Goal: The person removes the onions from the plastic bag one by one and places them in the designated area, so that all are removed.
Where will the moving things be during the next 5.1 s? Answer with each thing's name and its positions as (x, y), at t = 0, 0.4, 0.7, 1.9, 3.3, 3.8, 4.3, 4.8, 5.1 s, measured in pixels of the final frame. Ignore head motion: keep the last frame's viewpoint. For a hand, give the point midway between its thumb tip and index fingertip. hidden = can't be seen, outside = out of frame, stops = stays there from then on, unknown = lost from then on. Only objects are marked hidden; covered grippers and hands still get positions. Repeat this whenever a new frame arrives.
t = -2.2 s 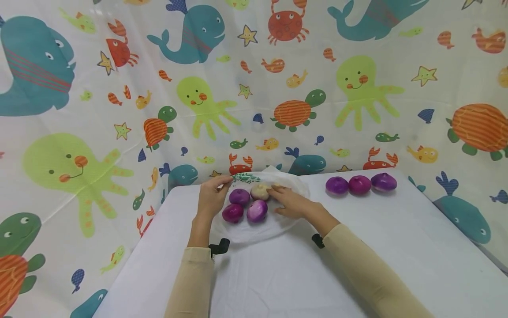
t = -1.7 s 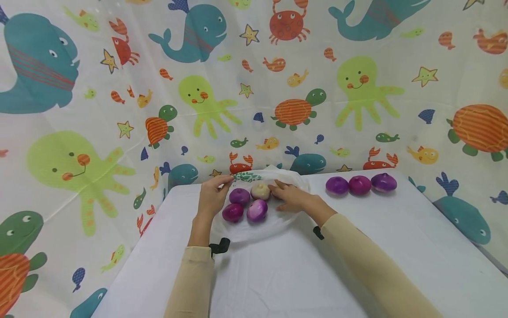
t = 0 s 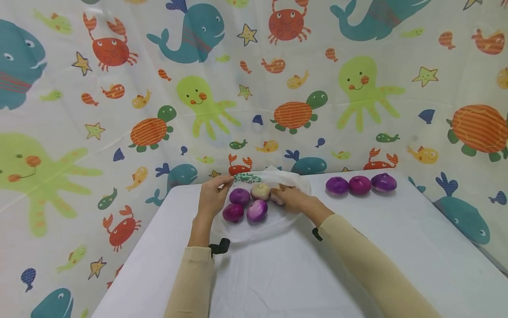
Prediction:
cream-white onion: (278, 197) (276, 200) (277, 203) (276, 201) (296, 174) (301, 173) (311, 172) (315, 173) (317, 175)
right hand: (272, 197) (271, 201) (271, 206) (271, 204) (291, 176) (296, 174) (306, 173) (311, 174) (314, 175)

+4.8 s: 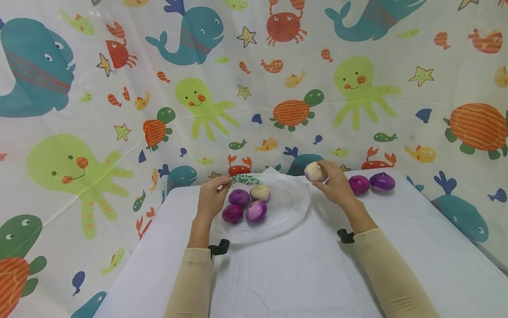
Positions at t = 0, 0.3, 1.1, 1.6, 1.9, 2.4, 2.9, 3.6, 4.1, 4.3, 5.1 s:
cream-white onion: (315, 172) (317, 175) (316, 179) (313, 181) (311, 182) (311, 183) stops
right hand: (311, 173) (314, 175) (313, 181) (309, 183) (308, 183) (307, 184) (308, 186) (307, 178) (302, 165) (296, 164) (277, 173)

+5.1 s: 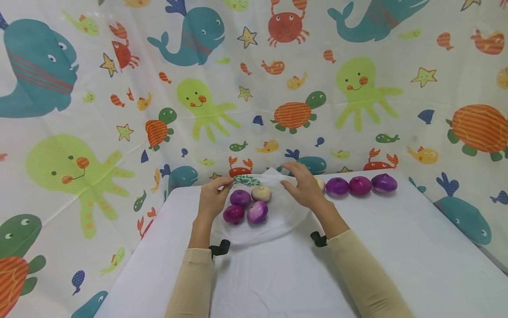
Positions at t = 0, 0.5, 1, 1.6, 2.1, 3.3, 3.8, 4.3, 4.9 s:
right hand: (278, 173) (269, 182) (259, 193) (254, 200) (252, 206) (249, 211) stops

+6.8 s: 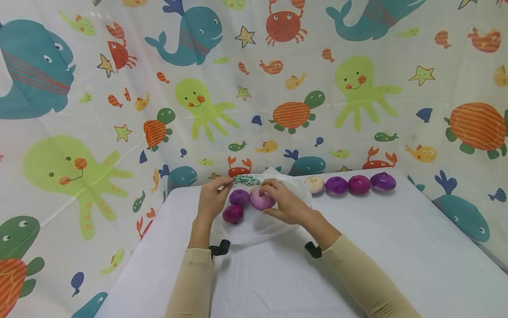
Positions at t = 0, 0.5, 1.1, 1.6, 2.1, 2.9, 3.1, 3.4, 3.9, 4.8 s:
light purple onion with white patch: (263, 199) (270, 187) (292, 181) (313, 177) (333, 173) (349, 173) (354, 174) (362, 172) (366, 174) (382, 183)
right hand: (256, 204) (265, 193) (286, 185) (305, 180) (326, 175) (344, 175) (350, 175) (358, 173) (361, 175) (376, 184)

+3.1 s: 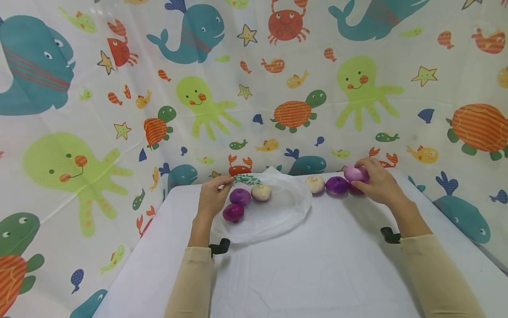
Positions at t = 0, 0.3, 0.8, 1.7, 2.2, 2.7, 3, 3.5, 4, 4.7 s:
light purple onion with white patch: (356, 174) (363, 172) (367, 174) (383, 183) (385, 189) (388, 195) (390, 196) stops
right hand: (351, 175) (359, 173) (362, 175) (377, 184) (379, 190) (384, 196) (385, 198) (387, 198) stops

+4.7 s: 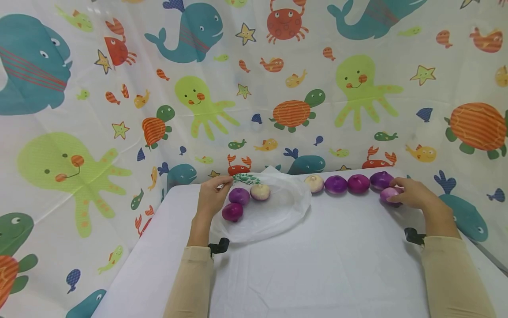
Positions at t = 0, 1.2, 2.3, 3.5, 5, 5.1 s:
right hand: (387, 194) (373, 178) (343, 173) (287, 192) (254, 201) (254, 200)

